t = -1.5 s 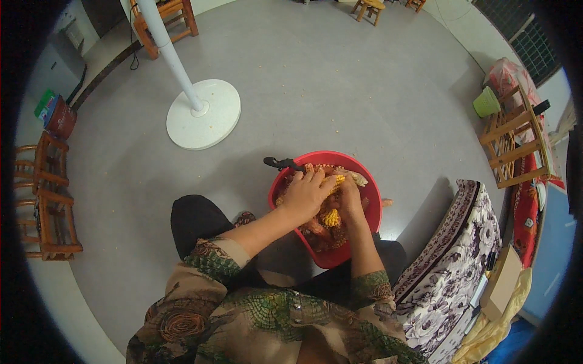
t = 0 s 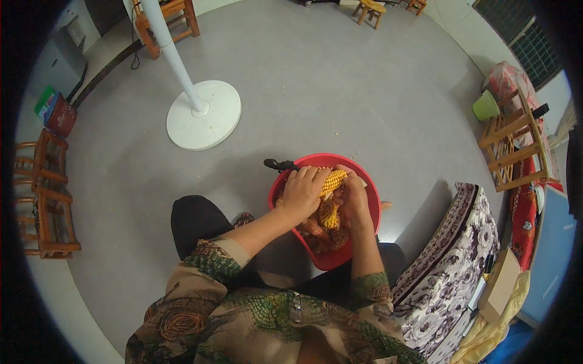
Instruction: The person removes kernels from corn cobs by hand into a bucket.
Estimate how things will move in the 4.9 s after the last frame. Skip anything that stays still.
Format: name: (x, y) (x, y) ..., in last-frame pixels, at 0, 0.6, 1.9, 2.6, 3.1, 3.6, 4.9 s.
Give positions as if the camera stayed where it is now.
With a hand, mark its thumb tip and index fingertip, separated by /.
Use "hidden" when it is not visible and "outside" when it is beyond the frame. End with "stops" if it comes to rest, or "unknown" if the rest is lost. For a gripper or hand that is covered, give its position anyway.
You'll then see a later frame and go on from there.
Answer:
yellow ear of corn: (329, 183) (328, 184) (326, 184) (322, 181) (323, 182) (325, 185) (320, 199)
left hand: (317, 189)/(328, 172) (313, 185)/(321, 173) (310, 184)/(319, 172) (307, 186)/(312, 172) (308, 185)/(314, 171) (311, 185)/(317, 173) (309, 203)/(322, 187)
right hand: (347, 178)/(338, 170) (345, 183)/(338, 171) (341, 186)/(334, 171) (342, 182)/(335, 169) (341, 185)/(334, 170) (343, 184)/(337, 170) (336, 199)/(333, 189)

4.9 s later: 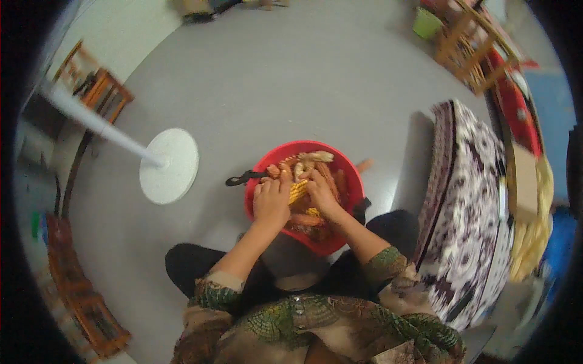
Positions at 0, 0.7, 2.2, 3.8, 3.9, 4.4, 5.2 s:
yellow ear of corn: (294, 192) (324, 231) (290, 146) (326, 204) (329, 209) (322, 196) (319, 192)
left hand: (285, 200)/(289, 180) (312, 243)/(323, 220) (292, 167)/(290, 141) (331, 215)/(334, 190) (332, 222)/(335, 196) (333, 206)/(329, 183) (328, 191)/(323, 183)
right hand: (310, 184)/(302, 177) (334, 229)/(330, 217) (346, 242)/(341, 225) (343, 228)/(336, 210) (343, 228)/(336, 213) (336, 220)/(330, 208) (337, 209)/(330, 199)

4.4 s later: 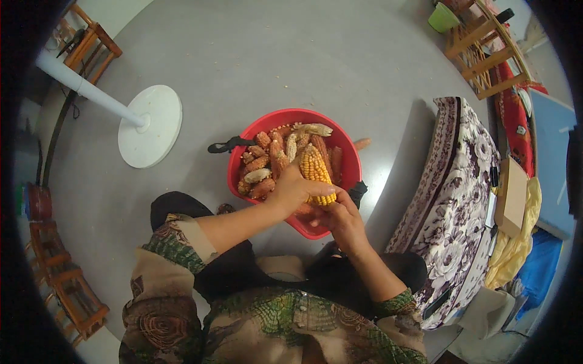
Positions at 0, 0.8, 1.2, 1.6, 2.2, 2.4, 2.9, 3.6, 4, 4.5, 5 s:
yellow ear of corn: (317, 175) (313, 169) (318, 169) (312, 168) (315, 166) (317, 174) (309, 168) (313, 166) (314, 163) (316, 152) (321, 150)
left hand: (330, 189)/(326, 161) (325, 171)/(319, 159) (331, 182)/(323, 152) (324, 172)/(316, 148) (330, 174)/(320, 151) (330, 186)/(318, 159) (324, 171)/(314, 151) (328, 172)/(315, 147) (329, 172)/(317, 145) (333, 164)/(322, 137) (333, 154)/(319, 123)
right hand: (330, 203)/(323, 188) (331, 191)/(324, 178) (333, 194)/(322, 184) (328, 191)/(321, 180) (328, 189)/(316, 178) (327, 192)/(316, 180) (323, 192)/(316, 180) (325, 193)/(318, 176) (327, 191)/(317, 177) (333, 176)/(324, 164) (333, 172)/(322, 159)

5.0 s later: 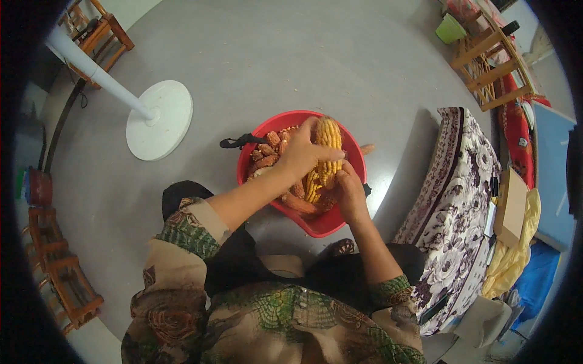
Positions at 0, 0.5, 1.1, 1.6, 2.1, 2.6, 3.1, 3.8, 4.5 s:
yellow ear of corn: (329, 149) (325, 157) (318, 155) (316, 155) (319, 157) (311, 151) stops
left hand: (341, 153)/(328, 124) (339, 163)/(324, 130) (326, 144)/(318, 132) (330, 151)/(315, 134) (333, 156)/(313, 133) (324, 143)/(303, 134) (327, 143)/(316, 134) (324, 141)/(316, 135) (320, 138)/(309, 131)
right hand: (340, 171)/(329, 159) (336, 169)/(329, 154) (332, 170)/(320, 161) (329, 174)/(316, 161) (327, 177)/(315, 157) (318, 178)/(309, 165) stops

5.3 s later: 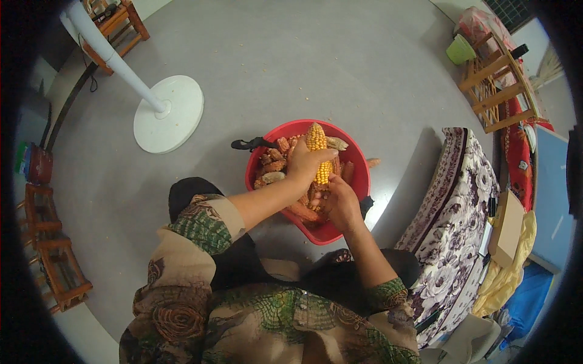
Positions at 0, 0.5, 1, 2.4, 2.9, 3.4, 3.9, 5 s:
left hand: (334, 152)/(324, 140) (340, 156)/(330, 140) (341, 164)/(331, 144) (337, 161)/(325, 146) (337, 157)/(326, 142) (340, 162)/(325, 141) (331, 156)/(320, 148) (336, 163)/(323, 151)

